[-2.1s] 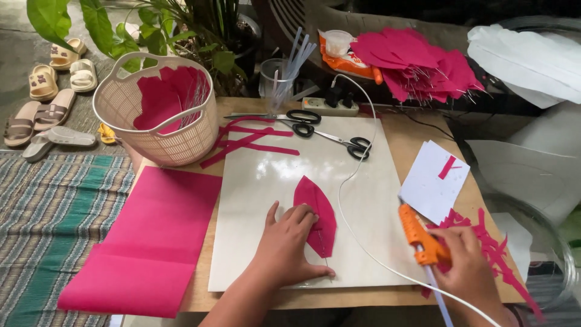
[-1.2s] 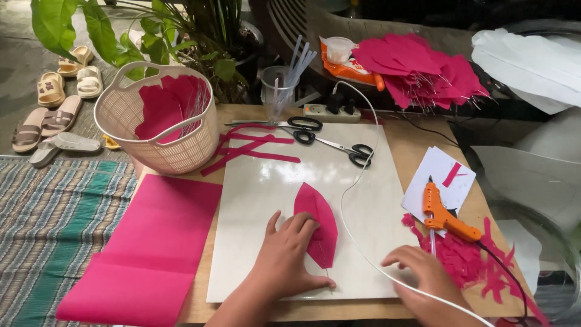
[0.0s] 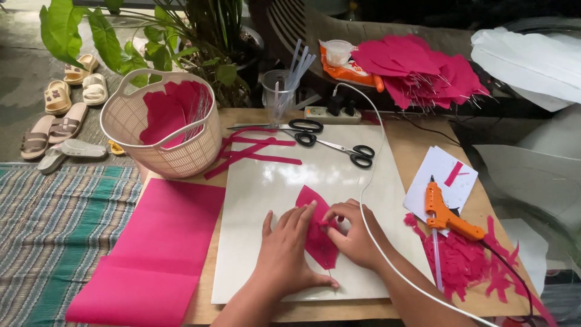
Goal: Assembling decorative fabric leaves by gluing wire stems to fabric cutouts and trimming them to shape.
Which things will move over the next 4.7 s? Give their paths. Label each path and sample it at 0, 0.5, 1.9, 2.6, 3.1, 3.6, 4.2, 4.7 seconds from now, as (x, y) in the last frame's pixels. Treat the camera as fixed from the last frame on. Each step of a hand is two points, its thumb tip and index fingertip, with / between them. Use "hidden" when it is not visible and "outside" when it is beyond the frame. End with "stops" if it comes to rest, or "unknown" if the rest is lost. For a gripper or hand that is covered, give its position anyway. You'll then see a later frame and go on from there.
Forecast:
left hand: (338, 292)/(312, 205) (338, 285)/(313, 217) (332, 284)/(316, 239) (341, 298)/(318, 238) (323, 260)/(317, 237) (323, 262)/(317, 235) (324, 275)/(317, 239) (322, 270)/(318, 238)
right hand: (329, 232)/(327, 227) (336, 271)/(332, 260) (337, 276)/(330, 268) (342, 283)/(335, 277) (343, 286)/(335, 280) (352, 285)/(336, 263) (341, 279)/(328, 259) (339, 286)/(326, 267)

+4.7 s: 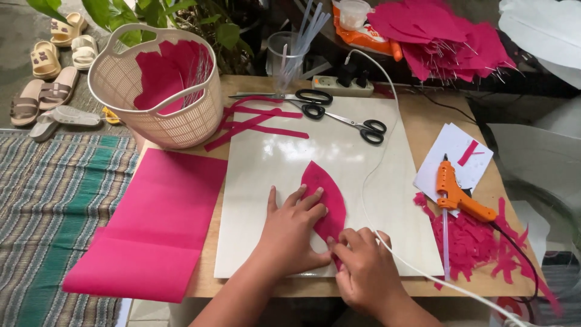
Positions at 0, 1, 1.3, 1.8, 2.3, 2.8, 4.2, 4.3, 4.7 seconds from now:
pink fabric leaf with wire stem: (325, 203) (324, 203) (323, 201) (323, 206) (321, 207) (322, 206) (327, 211) (326, 213) (331, 223)
left hand: (326, 251)/(323, 218) (326, 258)/(320, 217) (329, 256)/(318, 222) (326, 260)/(319, 221) (325, 262)/(318, 221) (319, 235)/(317, 196) (324, 271)/(343, 228) (321, 262)/(341, 237) (331, 246)/(339, 244)
right hand: (343, 267)/(330, 248) (340, 257)/(332, 235) (341, 256)/(329, 247) (338, 254)/(327, 242) (340, 249)/(326, 238) (340, 265)/(325, 243) (354, 268)/(343, 257) (354, 269)/(342, 258) (366, 270)/(346, 256)

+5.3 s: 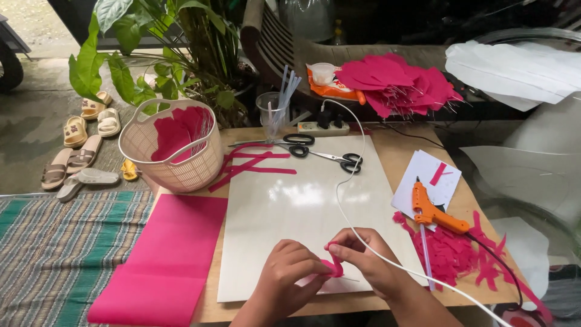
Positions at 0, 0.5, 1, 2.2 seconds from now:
pink fabric leaf with wire stem: (330, 267) (304, 268) (294, 275) (305, 301)
black-handled scissors with silver blades: (340, 160) (340, 160) (340, 160) (352, 298)
left hand: (329, 278)/(328, 275) (311, 276)/(306, 258) (276, 267)/(258, 240) (300, 287)/(278, 224)
right hand: (331, 250)/(331, 255) (322, 252)/(317, 253) (370, 178)/(365, 175) (375, 322)/(364, 311)

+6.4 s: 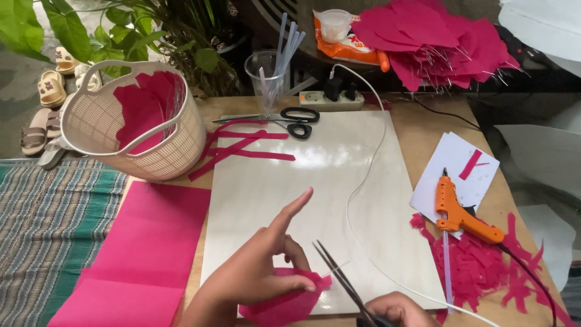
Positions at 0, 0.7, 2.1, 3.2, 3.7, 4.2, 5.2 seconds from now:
pink fabric leaf with wire stem: (281, 298) (240, 317) outside outside outside (228, 304) (210, 230)
black-handled scissors with silver blades: (355, 296) (361, 233) stops
small pink fabric strip offcut: hidden (308, 284) (308, 284) (308, 284) (308, 284) (308, 284) (309, 298)
left hand: (311, 293)/(309, 191) (254, 295)/(246, 243) (213, 290)/(183, 242) (222, 290)/(193, 243) (229, 288)/(201, 241) (183, 270)/(151, 232) (230, 252)/(225, 259)
right hand: outside/(371, 309) (373, 262)/(386, 241) outside outside outside outside (318, 300)/(316, 285)

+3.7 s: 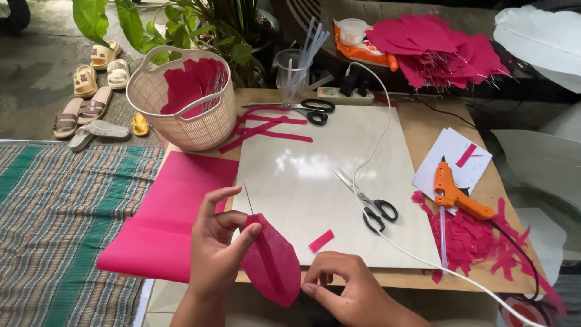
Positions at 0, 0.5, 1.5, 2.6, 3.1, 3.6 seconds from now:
pink fabric leaf with wire stem: (271, 261) (256, 245) (246, 181) (281, 160) (302, 124) (438, 30)
small pink fabric strip offcut: (321, 240) (321, 240) (322, 253) hidden hidden hidden
left hand: (260, 228)/(238, 189) (222, 212)/(196, 182) (260, 203)/(257, 205) (284, 187)/(288, 185) (287, 143)/(289, 155) (404, 41)/(418, 31)
right hand: (305, 289)/(308, 295) (364, 312)/(375, 311) (329, 258)/(327, 247) (527, 259)/(516, 230) unknown

